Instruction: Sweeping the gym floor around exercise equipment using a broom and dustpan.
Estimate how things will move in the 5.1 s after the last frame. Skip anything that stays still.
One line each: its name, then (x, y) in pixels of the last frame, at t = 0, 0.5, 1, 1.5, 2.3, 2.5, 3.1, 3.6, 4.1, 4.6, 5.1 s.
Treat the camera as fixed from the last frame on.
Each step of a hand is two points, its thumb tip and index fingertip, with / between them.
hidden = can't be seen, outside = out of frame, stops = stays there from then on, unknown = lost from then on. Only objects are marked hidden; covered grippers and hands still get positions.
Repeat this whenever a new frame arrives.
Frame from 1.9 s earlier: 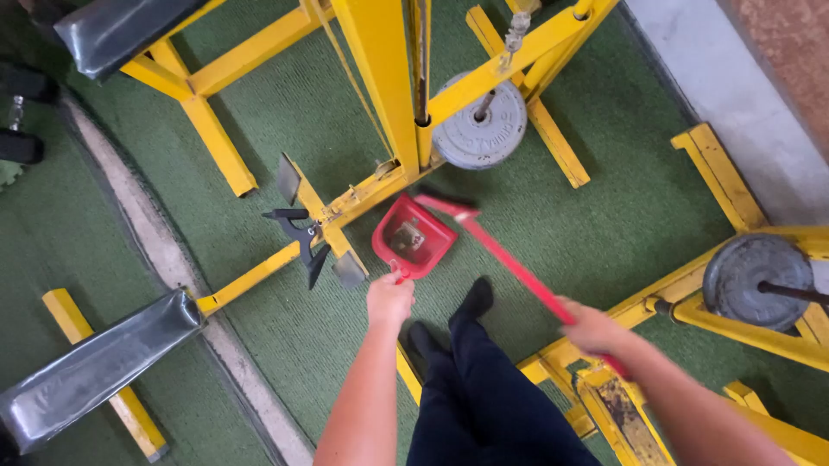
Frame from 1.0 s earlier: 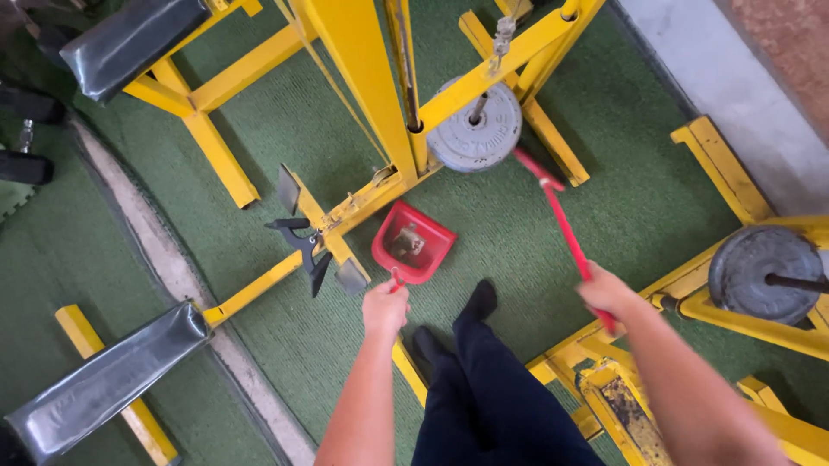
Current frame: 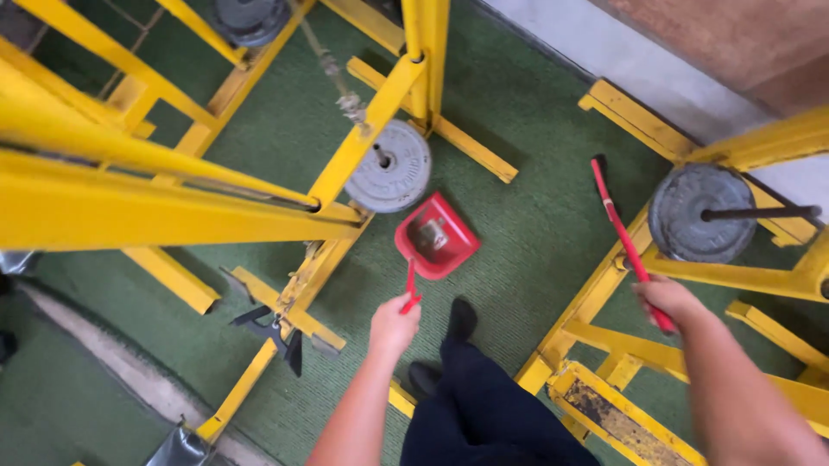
red long-handled dustpan: (434, 241) (448, 228) (447, 221) (456, 212) (491, 195) (536, 164) (601, 25) (613, 14) outside outside outside
red broom: (628, 246) (529, 305) (526, 268) (606, 282) (605, 285) (647, 248) (691, 182) (666, 183) (664, 167) (620, 142) (572, 136)
left hand: (418, 306)/(415, 297) (449, 264)/(443, 253) (444, 267)/(440, 256) (421, 264)/(417, 254) (430, 242)/(429, 232) (453, 208)/(450, 200) (557, 64)/(548, 59) (573, 31)/(564, 31) (578, 15)/(571, 16) outside (578, 4)/(576, 5)
right hand: (631, 288)/(637, 294) (566, 374)/(566, 343) (531, 331)/(536, 319) (627, 344)/(636, 321) (616, 353)/(615, 332) (644, 306)/(651, 293) (688, 217)/(691, 226) (658, 212)/(654, 220) (645, 179)/(637, 187) (617, 180)/(632, 173) (552, 167)/(573, 153)

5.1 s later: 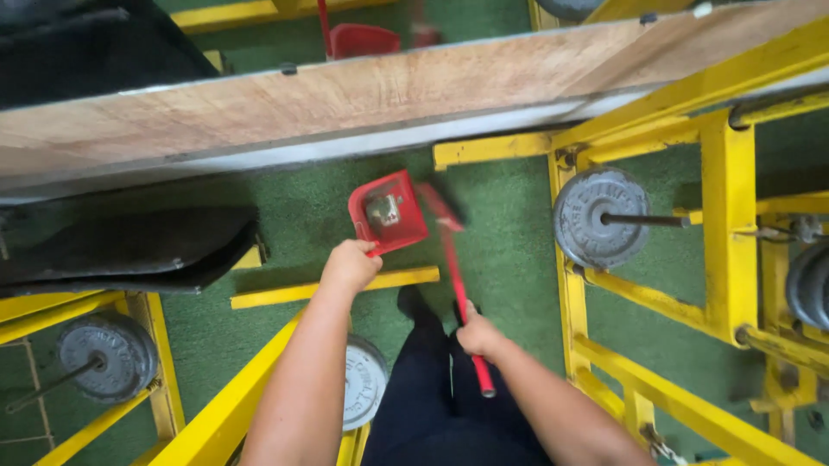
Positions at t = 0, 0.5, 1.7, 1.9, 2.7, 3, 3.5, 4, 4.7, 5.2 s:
red long-handled dustpan: (387, 216) (380, 214) (394, 222) (426, 223) (442, 208) (443, 212) (440, 213) (445, 211) (441, 215) (399, 208)
red broom: (457, 282) (538, 258) (537, 339) (577, 399) (557, 354) (495, 294) (552, 382) (490, 279) (489, 287) (532, 256)
left hand: (376, 260)/(374, 245) (382, 258)/(378, 246) (360, 267)/(361, 254) (388, 265)/(388, 251) (449, 258)/(449, 250) (452, 265)/(454, 255) (450, 261)/(450, 252) (453, 260)/(454, 250) (443, 264)/(442, 252) (380, 260)/(374, 249)
right hand: (465, 327)/(470, 297) (530, 301)/(530, 301) (564, 405)/(558, 386) (579, 425)/(589, 439) (565, 402)/(566, 401) (480, 317)/(487, 321) (551, 403)/(563, 417) (477, 326)/(482, 330) (489, 329)/(504, 297) (534, 294)/(533, 276)

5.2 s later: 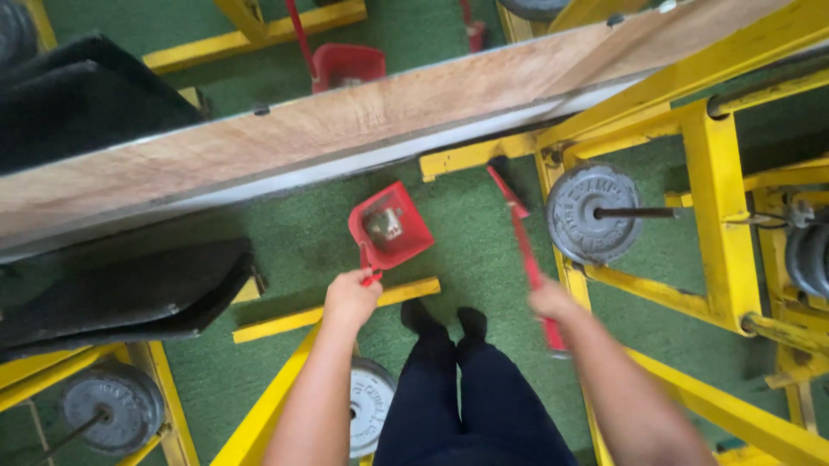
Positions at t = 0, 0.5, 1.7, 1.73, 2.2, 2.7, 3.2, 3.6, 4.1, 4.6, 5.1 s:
red long-handled dustpan: (389, 229) (385, 234) (372, 237) (372, 237) (368, 238) (324, 264) (291, 288) (286, 293) (286, 303) (298, 305) (302, 297)
red broom: (528, 259) (545, 291) (469, 303) (477, 302) (446, 287) (454, 244) (303, 208) (353, 216) (316, 213) (321, 217) (400, 200)
left hand: (375, 284)/(368, 273) (367, 285)/(363, 272) (379, 280)/(373, 266) (378, 281)/(372, 267) (374, 288)/(368, 275) (338, 359)/(333, 348) (356, 336)/(355, 332) (341, 302)/(341, 301) (336, 298)/(337, 292) (363, 323)/(357, 318) (356, 296)/(349, 297)
right hand: (535, 298)/(532, 279) (560, 343)/(566, 309) (491, 350)/(494, 317) (502, 350)/(505, 318) (454, 324)/(457, 308) (491, 275)/(484, 240) (339, 204)/(320, 192) (402, 205)/(372, 195) (350, 201)/(331, 195) (357, 203)/(341, 195) (443, 187)/(432, 178)

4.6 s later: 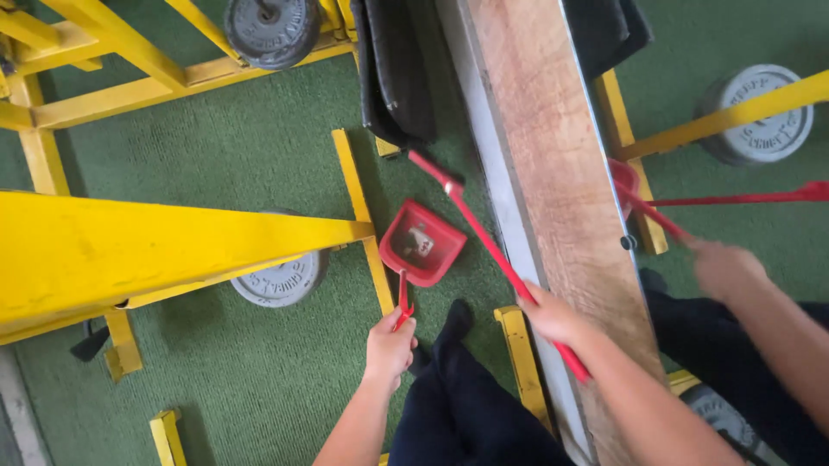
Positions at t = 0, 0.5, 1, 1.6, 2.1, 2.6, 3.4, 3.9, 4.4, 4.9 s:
red long-handled dustpan: (421, 246) (428, 249) (436, 254) (441, 252) (440, 255) (425, 258) (423, 257) (423, 244) (416, 285) (409, 334)
red broom: (500, 259) (503, 317) (487, 320) (501, 324) (495, 315) (483, 338) (501, 298) (494, 220) (505, 321) (484, 247)
left hand: (411, 317)/(409, 304) (436, 307)/(428, 292) (424, 313)/(418, 297) (431, 310)/(427, 294) (418, 308)/(415, 290) (406, 314)/(404, 297) (401, 317)/(403, 301) (417, 325)/(411, 314) (417, 367)/(409, 349) (436, 392)/(430, 377)
right hand: (519, 298)/(522, 278) (524, 365)/(526, 347) (504, 368)/(504, 350) (518, 369)/(514, 356) (514, 367)/(511, 352) (474, 380)/(480, 360) (522, 365)/(520, 344) (510, 263)/(509, 259) (541, 382)/(536, 351) (529, 278)/(529, 274)

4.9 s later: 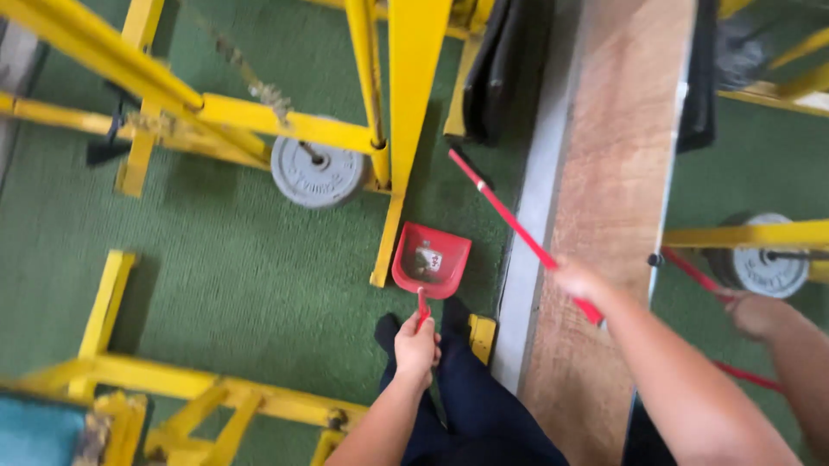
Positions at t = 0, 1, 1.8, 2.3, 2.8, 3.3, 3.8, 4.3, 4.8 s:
red broom: (521, 230) (487, 231) (485, 282) (485, 213) (517, 275) (495, 299) (500, 238) (518, 240) (509, 291)
left hand: (431, 321)/(427, 310) (460, 312)/(455, 304) (463, 310)/(448, 302) (463, 306)/(448, 297) (457, 309)/(458, 300) (460, 308)/(457, 300) (462, 312)/(455, 301) (460, 307)/(453, 296) (447, 315)/(444, 305)
right hand: (547, 272)/(547, 271) (507, 268)/(507, 245) (520, 329)/(508, 294) (500, 247)/(498, 220) (553, 306)/(539, 296) (532, 344)/(515, 308) (517, 277)/(515, 247) (557, 279)/(545, 264) (543, 316)/(532, 310)

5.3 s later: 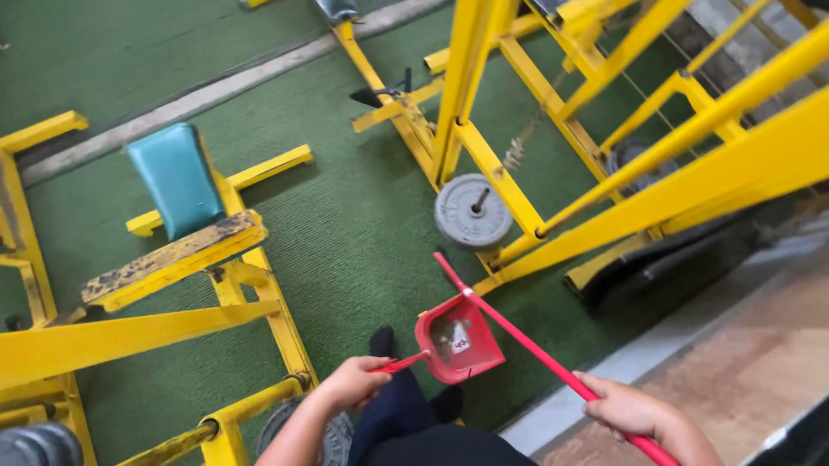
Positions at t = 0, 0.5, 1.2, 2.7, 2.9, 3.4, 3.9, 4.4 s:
red long-handled dustpan: (457, 340) (363, 246) (312, 208) (309, 188) (308, 187) (307, 186) stops
red broom: (544, 357) (433, 237) (401, 227) (398, 183) (386, 201) (387, 194) (406, 143) (392, 172)
left hand: (389, 378)/(395, 362) (330, 293)/(330, 283) (304, 241)/(304, 236) (305, 216)/(308, 219) (301, 215)/(299, 218) (308, 208)/(307, 212) (309, 212)/(309, 214) (291, 199)/(292, 203)
right hand: (588, 408)/(573, 370) (475, 284)/(482, 266) (416, 265)/(424, 262) (425, 215)/(428, 207) (423, 225)/(419, 215) (421, 225)/(417, 207) (434, 174)/(435, 171) (439, 186)/(432, 186)

